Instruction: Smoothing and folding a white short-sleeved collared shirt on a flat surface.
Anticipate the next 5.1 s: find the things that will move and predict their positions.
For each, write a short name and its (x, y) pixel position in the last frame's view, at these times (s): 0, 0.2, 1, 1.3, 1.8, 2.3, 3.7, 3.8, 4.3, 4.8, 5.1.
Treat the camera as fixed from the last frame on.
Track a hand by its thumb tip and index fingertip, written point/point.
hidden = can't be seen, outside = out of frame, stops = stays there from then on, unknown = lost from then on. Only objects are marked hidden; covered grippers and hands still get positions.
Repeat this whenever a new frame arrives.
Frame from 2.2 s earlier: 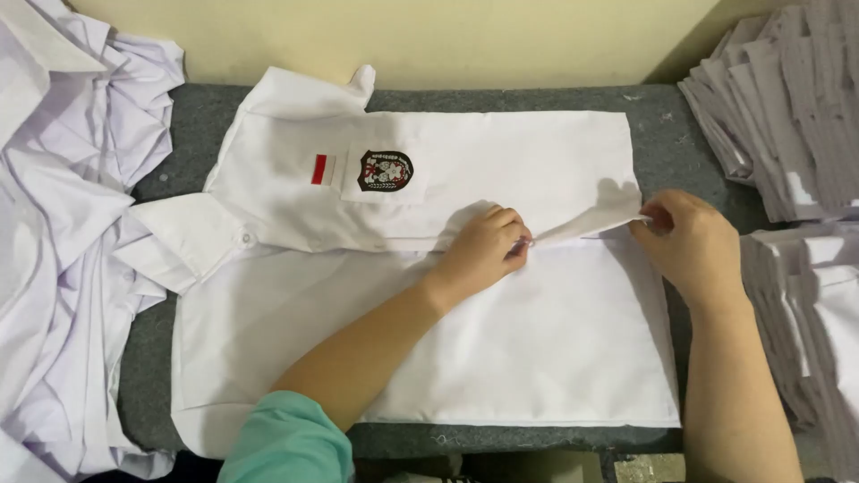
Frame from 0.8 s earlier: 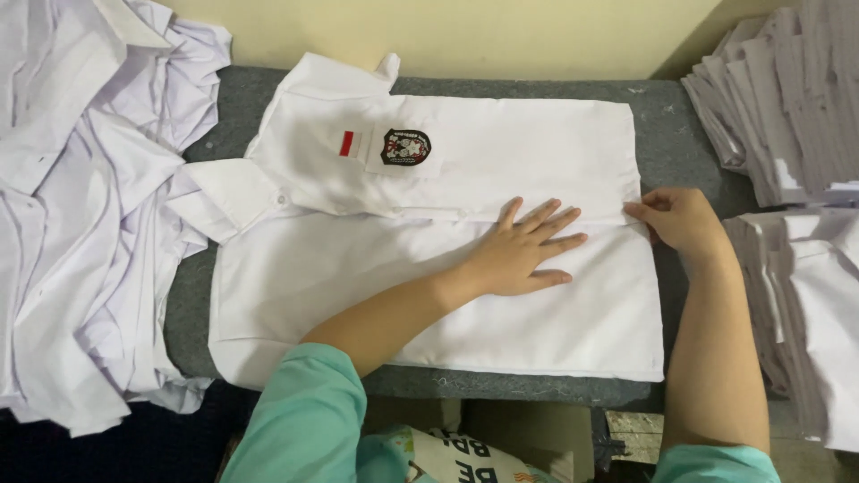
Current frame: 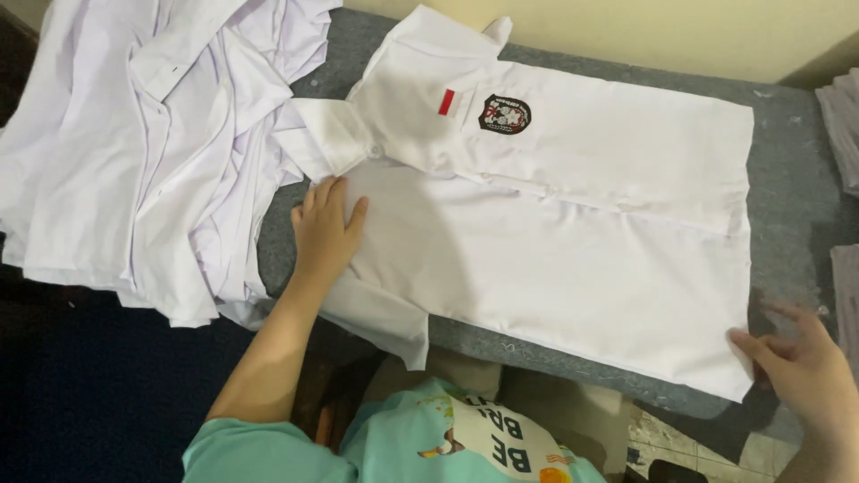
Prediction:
white short-sleeved collared shirt with badge: (526, 204) (530, 201) (535, 205) (532, 207) (531, 204) (534, 202) (553, 214) (570, 226) (501, 244) (506, 255) (552, 256)
left hand: (363, 202)/(344, 182) (344, 186)/(320, 175) (311, 211)/(292, 204) (467, 250)/(468, 222) (370, 215)/(353, 182) (455, 167)/(441, 139) (336, 210)/(322, 233) (348, 199)/(328, 217) (312, 99)/(293, 65) (406, 243)/(379, 274) (423, 233)/(403, 255)
right hand: (733, 331)/(771, 310) (736, 335)/(775, 312) (774, 300)/(788, 299) (535, 255)/(543, 225) (637, 264)/(668, 236) (665, 206)/(719, 176) (769, 231)/(789, 266) (798, 266)/(805, 296) (679, 445)/(675, 473) (681, 251)/(687, 273) (765, 317)/(774, 343)

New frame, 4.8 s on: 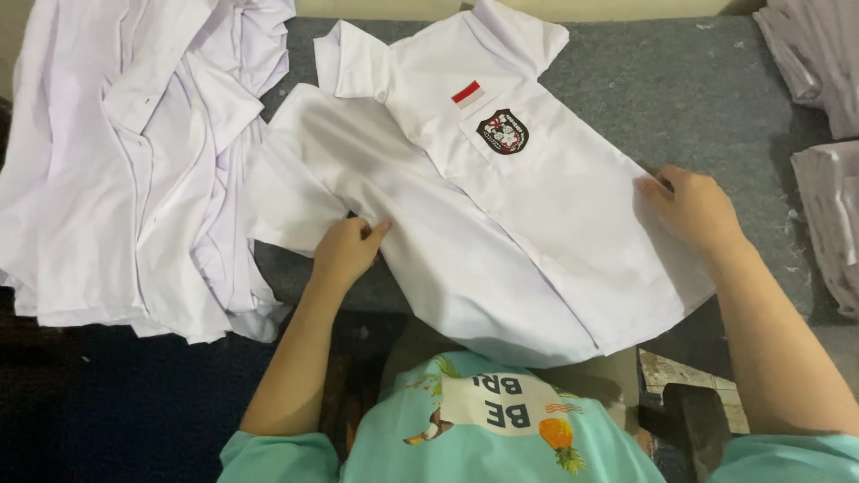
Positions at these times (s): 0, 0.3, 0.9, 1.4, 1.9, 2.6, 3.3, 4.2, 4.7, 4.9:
white short-sleeved collared shirt with badge: (486, 215) (528, 207) (500, 228) (500, 226) (532, 234) (529, 236) (529, 218) stops
left hand: (390, 220)/(370, 254) (403, 207)/(388, 231) (368, 261)/(358, 261) (322, 177)/(305, 159) (319, 166)/(290, 133) (460, 73)/(436, 90) (387, 82)/(363, 99) (333, 175)/(310, 148) (363, 87)/(348, 54) (475, 62)/(468, 43)
right hand: (647, 180)/(658, 201) (735, 227)/(749, 251) (680, 258)/(675, 271) (710, 143)/(711, 154) (777, 211)/(786, 220) (609, 83)/(629, 89) (710, 75)/(723, 101) (695, 177)/(720, 143) (666, 128)/(696, 105) (533, 107)/(544, 72)

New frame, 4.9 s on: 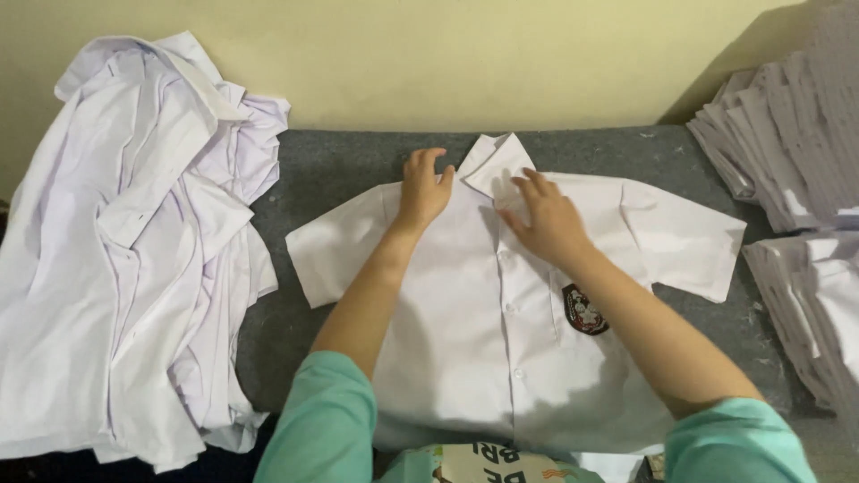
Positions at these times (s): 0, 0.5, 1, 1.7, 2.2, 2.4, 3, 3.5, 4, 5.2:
white short-sleeved collared shirt with badge: (511, 311) (509, 295) (508, 295) (507, 291) (508, 296) (508, 297) (506, 298) (505, 293) stops
left hand: (450, 169)/(443, 153) (474, 165)/(460, 163) (468, 157)/(464, 158) (480, 159)/(477, 158) (483, 175)/(471, 164) (481, 171)/(469, 161) (464, 160)/(465, 160) (460, 146)/(463, 137) (471, 166)/(478, 158) (480, 166)/(476, 152)
right hand: (505, 212)/(513, 181) (506, 183)/(497, 149) (513, 180)/(516, 182) (509, 174)/(517, 176) (508, 196)/(521, 181) (518, 192)/(522, 181) (499, 207)/(496, 200) (475, 211)/(476, 200) (499, 171)/(492, 149) (495, 177)/(494, 161)

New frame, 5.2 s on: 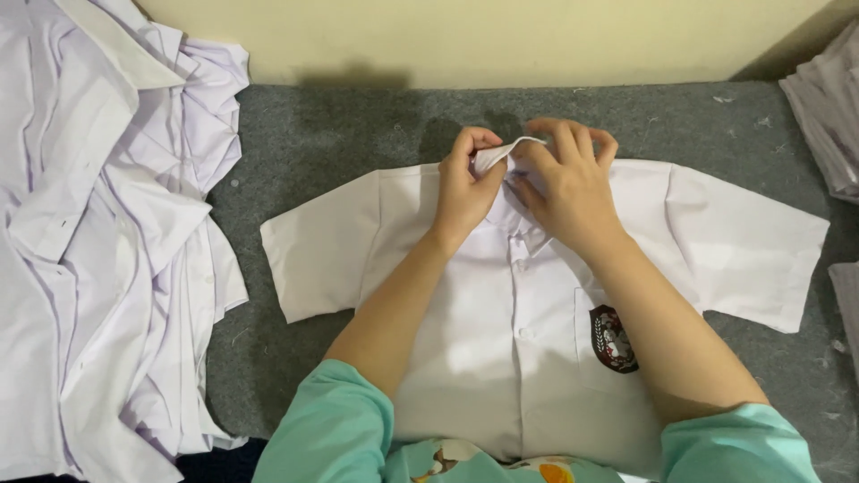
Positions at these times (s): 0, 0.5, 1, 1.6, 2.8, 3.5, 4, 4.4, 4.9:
left hand: (501, 160)/(497, 141) (488, 160)/(509, 135) (490, 176)/(503, 156) (499, 156)/(493, 159) (481, 143)/(466, 131) (510, 151)/(503, 144) (475, 139)/(480, 149) (477, 144)/(480, 150) (469, 145)/(477, 145)
right hand: (521, 179)/(521, 161) (563, 147)/(552, 139) (565, 159)/(559, 165) (569, 152)/(561, 158) (511, 201)/(497, 198) (493, 209)/(515, 203) (502, 221)/(515, 216) (496, 212)/(510, 210) (499, 213)/(511, 214)

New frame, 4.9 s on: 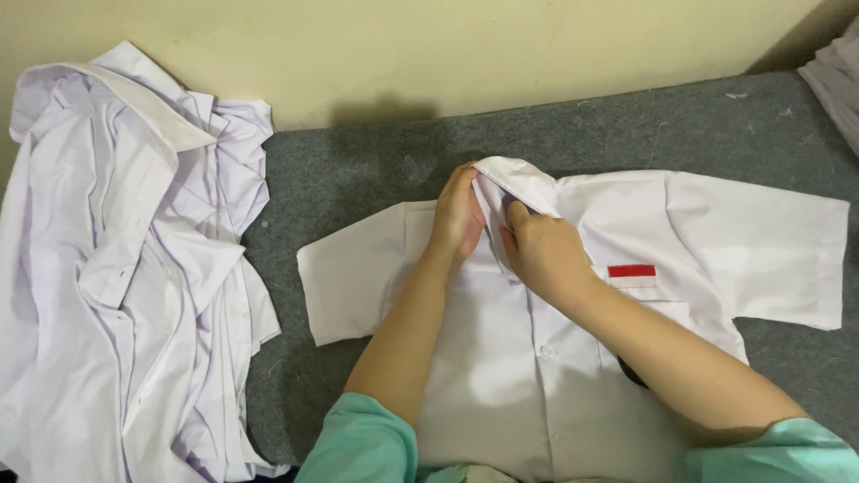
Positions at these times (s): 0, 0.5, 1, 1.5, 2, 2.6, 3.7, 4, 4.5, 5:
left hand: (473, 168)/(481, 167) (505, 178)/(497, 170) (493, 187)/(495, 190) (498, 200)/(502, 174) (472, 169)/(472, 153) (505, 164)/(516, 175) (512, 174)/(507, 168) (500, 170)/(497, 161) (494, 164)/(495, 174) (537, 210)/(514, 239)
right hand: (506, 231)/(518, 232) (548, 205)/(544, 180) (563, 205)/(550, 195) (577, 179)/(572, 171) (569, 174)/(557, 170) (541, 229)/(531, 207) (532, 258)/(516, 206) (515, 266)/(502, 211) (545, 206)/(535, 212) (533, 187)/(529, 197)

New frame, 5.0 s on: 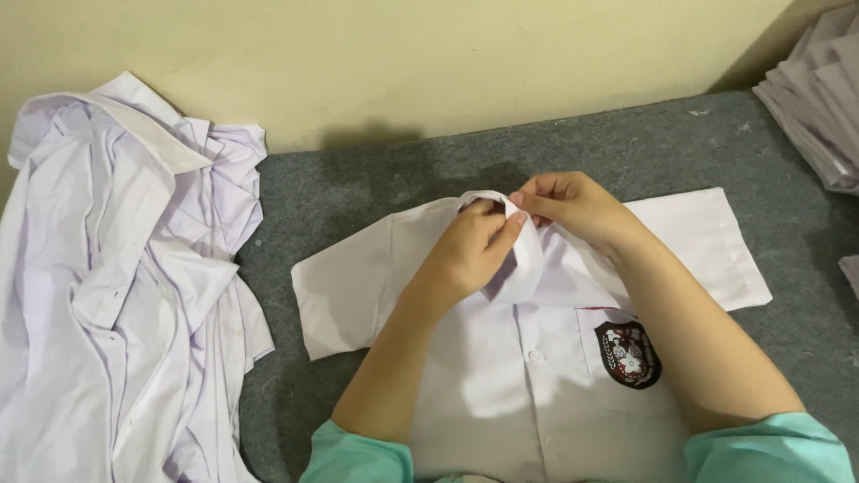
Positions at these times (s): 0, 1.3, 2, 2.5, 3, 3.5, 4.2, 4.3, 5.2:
left hand: (522, 221)/(501, 249) (548, 240)/(534, 250) (420, 201)/(428, 199) (476, 187)/(450, 164) (499, 175)/(488, 161) (478, 163)/(486, 158) (466, 184)/(486, 169) (471, 184)/(490, 167) (491, 193)/(496, 159)
right hand: (517, 200)/(514, 210) (522, 179)/(514, 186) (650, 153)/(651, 169) (574, 162)/(581, 154) (529, 173)/(528, 163) (531, 157)/(526, 153) (486, 176)/(500, 153) (482, 180)/(499, 159) (495, 153)/(500, 159)

